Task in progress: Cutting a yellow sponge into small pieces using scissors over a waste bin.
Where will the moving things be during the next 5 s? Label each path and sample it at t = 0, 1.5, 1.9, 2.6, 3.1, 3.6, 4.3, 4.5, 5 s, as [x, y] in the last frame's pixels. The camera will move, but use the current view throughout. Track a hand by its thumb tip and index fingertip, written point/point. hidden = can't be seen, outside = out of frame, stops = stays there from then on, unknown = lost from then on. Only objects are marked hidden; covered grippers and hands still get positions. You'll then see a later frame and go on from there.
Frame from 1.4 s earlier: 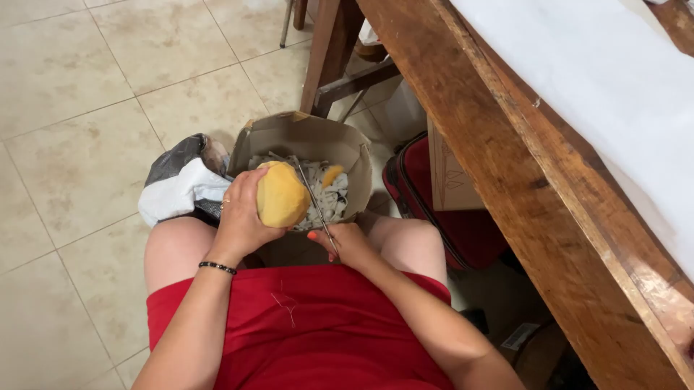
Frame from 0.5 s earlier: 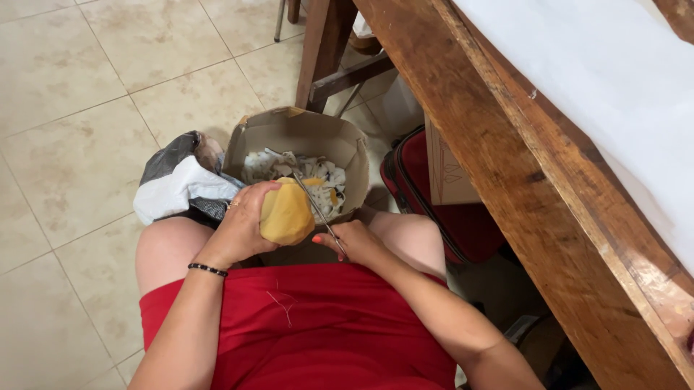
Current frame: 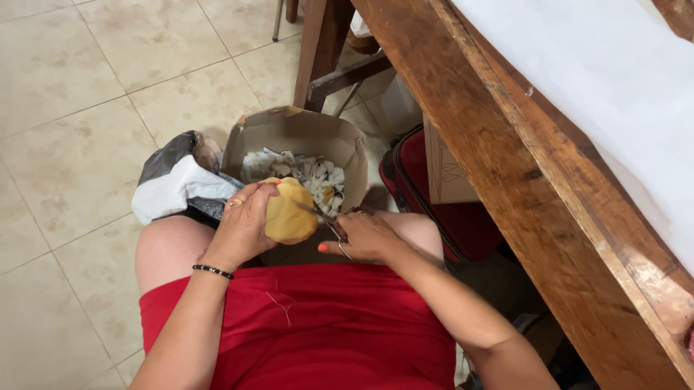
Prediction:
round yellow sponge: [288, 211] [281, 202] [279, 196] [266, 190] [263, 194] [267, 198] [269, 197] [270, 199] [272, 206]
metal scissors: [324, 218] [327, 206] [315, 213] [313, 220] [309, 216] [306, 210] [307, 222] stops
left hand: [279, 242]/[277, 191] [278, 235]/[264, 192] [283, 229]/[262, 189] [275, 219]/[245, 186] [275, 224]/[246, 190] [282, 225]/[253, 194] [282, 222]/[250, 193] [284, 220]/[250, 194] [284, 230]/[255, 202]
right hand: [318, 249]/[346, 240] [318, 229]/[340, 234] [306, 234]/[333, 243] [302, 243]/[323, 247] [298, 238]/[321, 253] [301, 228]/[327, 240] [294, 235]/[318, 253] stops

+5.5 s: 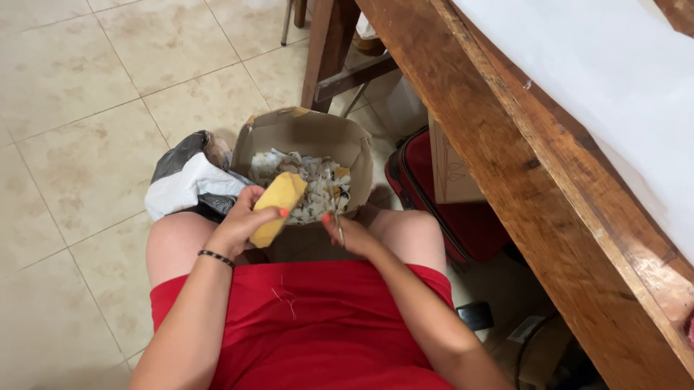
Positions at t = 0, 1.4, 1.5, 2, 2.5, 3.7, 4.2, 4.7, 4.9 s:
round yellow sponge: [278, 207] [270, 201] [274, 203] [276, 205] [281, 220] [278, 218] [285, 223] [281, 219] [287, 221]
metal scissors: [336, 214] [324, 210] [322, 208] [322, 204] [321, 210] [325, 209] [321, 217] [338, 214] [331, 223]
left hand: [286, 211]/[269, 195] [269, 185]/[254, 181] [274, 188]/[260, 184] [278, 193]/[263, 184] [287, 207]/[276, 194] [289, 219]/[274, 193] [290, 228]/[282, 199] [288, 225]/[279, 197] [291, 227]/[287, 196]
right hand: [324, 215]/[330, 237] [318, 236]/[337, 244] [314, 241]/[340, 239] [317, 232]/[339, 238] [320, 235]/[345, 232] [324, 232]/[348, 227] [325, 239]/[349, 227] [333, 244]/[357, 229] [326, 251]/[352, 236]

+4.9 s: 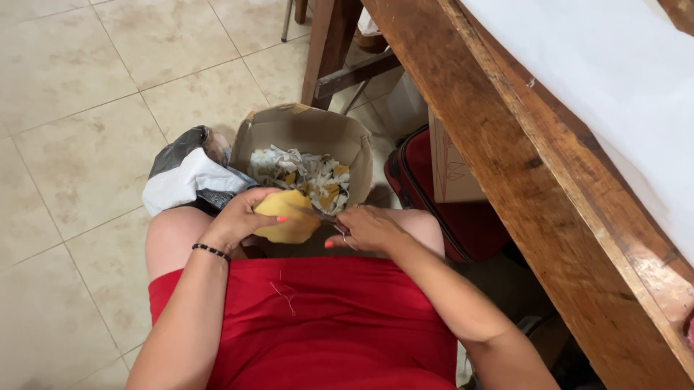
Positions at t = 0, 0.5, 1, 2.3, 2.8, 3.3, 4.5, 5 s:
round yellow sponge: [286, 217] [285, 220] [292, 225] [284, 210] [284, 207] [280, 207] stops
metal scissors: [330, 220] [326, 213] [322, 219] [324, 205] [328, 207] [324, 206] [334, 205] [325, 205]
left hand: [290, 223]/[286, 192] [287, 218]/[276, 185] [292, 232]/[289, 198] [284, 196]/[278, 189] [286, 193]/[278, 189] [277, 187]/[269, 192] [277, 183]/[268, 182] [278, 184]/[272, 186]
right hand: [325, 247]/[350, 233] [326, 237]/[346, 239] [325, 245]/[352, 233] [321, 226]/[347, 229] [319, 234]/[350, 226] [319, 227]/[344, 236] [323, 228]/[347, 229] [317, 226]/[339, 240]

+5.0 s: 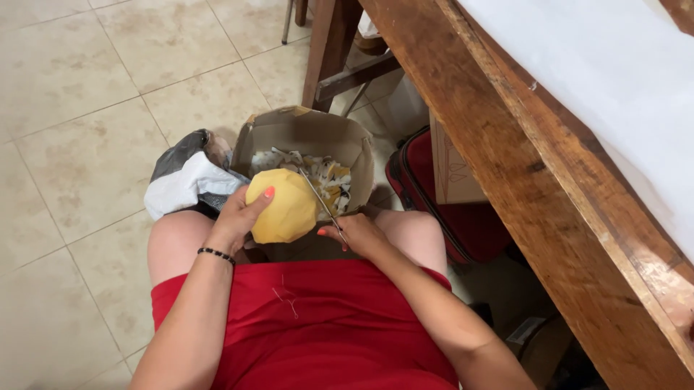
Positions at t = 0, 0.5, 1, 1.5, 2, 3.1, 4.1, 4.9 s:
round yellow sponge: [281, 206] [281, 202] [273, 194] [274, 194] [279, 194] [276, 188] [280, 192] [287, 196]
metal scissors: [325, 208] [326, 218] [335, 208] [323, 207] [326, 205] [323, 200] [326, 194] [332, 200]
left hand: [279, 188]/[272, 190] [279, 188]/[272, 188] [263, 176]/[261, 180] [269, 179]/[262, 179] [281, 181]/[268, 178] [266, 174]/[266, 171] [273, 175]/[265, 174] [281, 177]/[271, 170]
right hand: [318, 230]/[340, 244] [319, 236]/[332, 249] [330, 227]/[340, 242] [314, 231]/[338, 247] [313, 228]/[344, 229] [313, 223]/[336, 238] [317, 214]/[338, 231] [325, 220]/[347, 236]

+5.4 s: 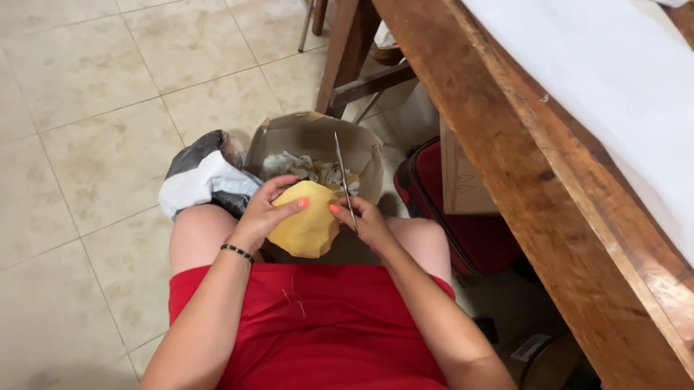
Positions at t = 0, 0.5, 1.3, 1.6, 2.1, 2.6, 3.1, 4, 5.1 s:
round yellow sponge: [303, 219] [296, 186] [293, 192] [300, 198] [297, 199] [297, 202] [292, 202] [292, 209] [257, 202]
metal scissors: [346, 186] [345, 205] [344, 206] [339, 202] [344, 205] [337, 207] [343, 213] [338, 207] [383, 205]
left hand: [309, 202]/[295, 176] [292, 180]/[275, 167] [297, 188]/[273, 171] [306, 195]/[287, 177] [307, 196]/[285, 177] [301, 195]/[281, 182] [297, 193]/[276, 184] [306, 205]/[285, 183] [246, 186]/[244, 192]
right hand: [328, 208]/[334, 202] [343, 225]/[343, 240] [336, 230]/[357, 238] [332, 228]/[357, 232] [334, 232]/[361, 229] [331, 228]/[354, 239] [334, 230]/[355, 246] [334, 231]/[355, 242] [382, 233]/[392, 229]

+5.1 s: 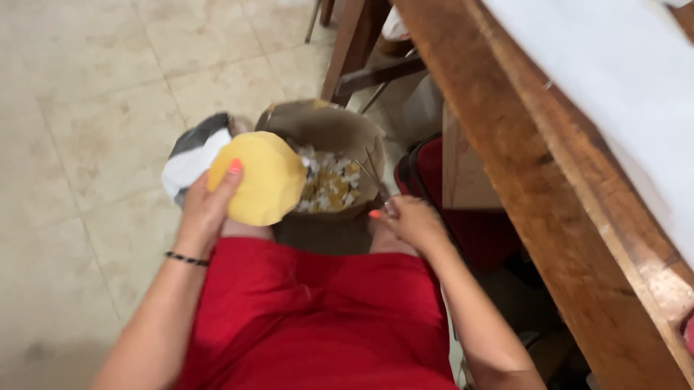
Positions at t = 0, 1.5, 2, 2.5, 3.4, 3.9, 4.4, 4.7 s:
round yellow sponge: [257, 178] [273, 176] [305, 183] [294, 168] [286, 163] [290, 168] stops
metal scissors: [381, 190] [388, 239] [364, 218] [337, 187] [331, 185] [330, 186] [340, 189] [330, 182]
left hand: [248, 160]/[244, 168] [254, 184]/[249, 177] [291, 183]/[284, 185] [285, 178]/[273, 159] [275, 161]/[266, 156] [286, 164]/[274, 158] [296, 174]/[275, 157] [292, 172]/[269, 155]
right hand: [378, 217]/[389, 213] [363, 218]/[372, 217] [341, 216]/[336, 230] [320, 209]/[341, 213] [324, 204]/[338, 215] [318, 202]/[336, 223] [325, 207]/[348, 211] [321, 203]/[342, 212]

